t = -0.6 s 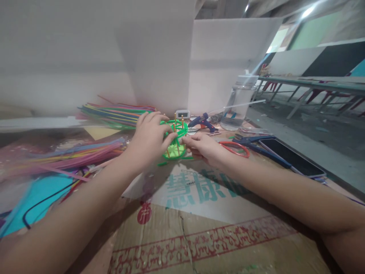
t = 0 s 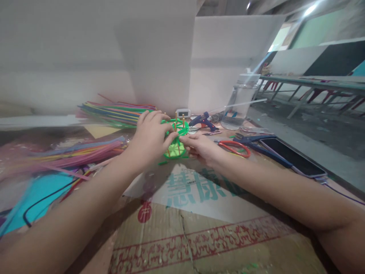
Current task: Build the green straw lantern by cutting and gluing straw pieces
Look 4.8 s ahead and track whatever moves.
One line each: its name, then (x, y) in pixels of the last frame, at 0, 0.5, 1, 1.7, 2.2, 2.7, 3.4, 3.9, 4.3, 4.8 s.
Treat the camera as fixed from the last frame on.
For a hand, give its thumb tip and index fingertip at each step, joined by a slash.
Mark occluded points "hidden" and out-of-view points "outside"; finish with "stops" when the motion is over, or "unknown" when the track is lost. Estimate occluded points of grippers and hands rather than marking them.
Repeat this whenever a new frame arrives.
left hand: (177, 133)/(174, 135) (176, 133)/(173, 134) (176, 133)/(173, 134) (193, 142)/(198, 143) (159, 125)/(161, 143) (146, 134)/(137, 143) (175, 130)/(172, 133) (178, 132)/(174, 137) stops
right hand: (175, 136)/(185, 143) (184, 138)/(191, 143) (256, 74)/(250, 88) (193, 139)/(196, 149) (220, 99)/(223, 115) (192, 134)/(195, 146) (184, 138)/(183, 149) (179, 142)/(182, 152) (182, 148)/(179, 144) (186, 146)/(182, 148)

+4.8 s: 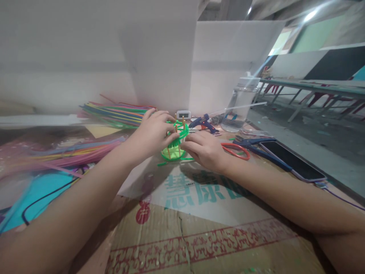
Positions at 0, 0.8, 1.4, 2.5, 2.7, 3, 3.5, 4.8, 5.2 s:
left hand: (180, 134)/(175, 138) (178, 133)/(174, 139) (181, 134)/(175, 139) (149, 138)/(150, 138) (164, 153)/(164, 153) (172, 155)/(169, 158) (174, 153)/(173, 157) (168, 149)/(167, 149) (167, 149)/(165, 151)
right hand: (185, 148)/(182, 149) (180, 142)/(183, 153) (177, 145)/(179, 149) (180, 152)/(180, 153) (185, 147)/(185, 150) (190, 145)/(187, 146) (188, 143)/(188, 148) (181, 151)/(179, 153) (183, 148)/(185, 150)

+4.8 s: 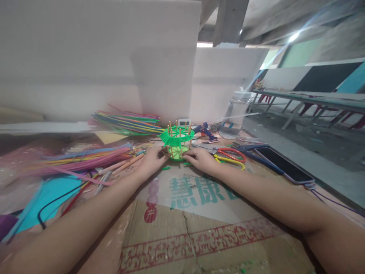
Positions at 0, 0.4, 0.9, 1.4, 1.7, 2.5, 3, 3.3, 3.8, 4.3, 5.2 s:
left hand: (171, 154)/(170, 154) (170, 154)/(168, 156) (147, 141)/(151, 143) (169, 153)/(166, 147) (169, 151)/(165, 150) (165, 149)/(166, 150) (163, 151)/(163, 137) (161, 152)/(159, 124) (170, 157)/(166, 150) (170, 158)/(168, 156) (178, 136)/(176, 136)
right hand: (184, 156)/(181, 158) (186, 153)/(187, 155) (190, 154)/(191, 152) (185, 158)/(184, 156) (185, 160)/(183, 160) (185, 159)/(183, 160) (188, 153)/(190, 152) (186, 153)/(185, 151) (187, 152)/(185, 151) (188, 151)/(185, 150) (183, 150)/(181, 150)

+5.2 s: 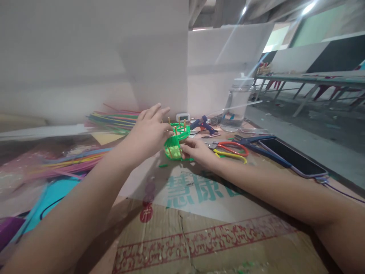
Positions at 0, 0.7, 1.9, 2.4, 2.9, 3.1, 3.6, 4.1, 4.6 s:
left hand: (172, 132)/(171, 133) (176, 137)/(175, 140) (180, 140)/(175, 142) (178, 138)/(174, 144) (181, 140)/(176, 142) (178, 137)/(174, 141) (180, 139)/(174, 142) (178, 140)/(174, 142) (179, 142)/(174, 142)
right hand: (179, 147)/(177, 147) (178, 146)/(180, 152) (179, 142)/(184, 154) (180, 142)/(183, 154) (180, 142)/(183, 153) (180, 142)/(183, 155) (178, 146)/(182, 157) stops

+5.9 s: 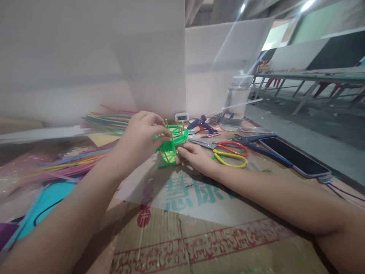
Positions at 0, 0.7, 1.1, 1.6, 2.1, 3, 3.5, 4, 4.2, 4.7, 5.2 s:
long green straw: hidden hidden hidden hidden hidden (194, 161) (202, 151) (213, 145) (212, 151) (220, 163) (226, 161)
short green straw piece: (163, 167) (163, 167) (163, 167) (163, 167) (163, 167) (163, 167) (169, 168) (175, 169) (178, 170) (185, 171) (191, 172)
left hand: (169, 135)/(168, 138) (164, 124)/(166, 126) (161, 128)/(159, 132) (172, 138)/(169, 141) (171, 140)/(168, 143) (138, 148)/(135, 152) (155, 168)/(155, 173) (165, 166)/(163, 172) (174, 170)/(171, 178) (185, 175)/(185, 178) (186, 192)/(177, 183)
right hand: (174, 148)/(179, 158) (175, 151)/(175, 154) (175, 152)/(176, 154) (175, 152)/(174, 153) (175, 152)/(175, 158) (197, 160)/(197, 158) (191, 152)/(186, 160) (192, 154)/(192, 158) (195, 156)/(193, 156) (188, 171)/(187, 173) (195, 166)/(196, 168)

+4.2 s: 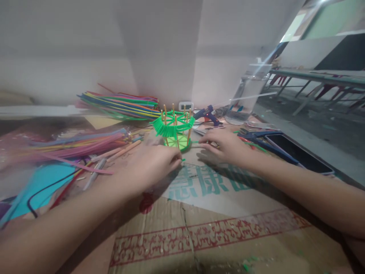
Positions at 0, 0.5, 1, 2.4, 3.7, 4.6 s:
long green straw: (220, 143) (228, 155) (233, 154) stops
short green straw piece: (182, 160) (189, 161) (195, 162) (195, 162) hidden hidden
left hand: (179, 159)/(175, 167) (189, 165)/(188, 169) (190, 182)/(180, 172) (179, 197)/(165, 192) (188, 188)/(192, 183) (187, 188)/(192, 183)
right hand: (201, 146)/(199, 147) (192, 162)/(191, 164) (200, 157)/(201, 159) (198, 155)/(200, 158) (195, 162)/(189, 166) (192, 164)/(190, 167)

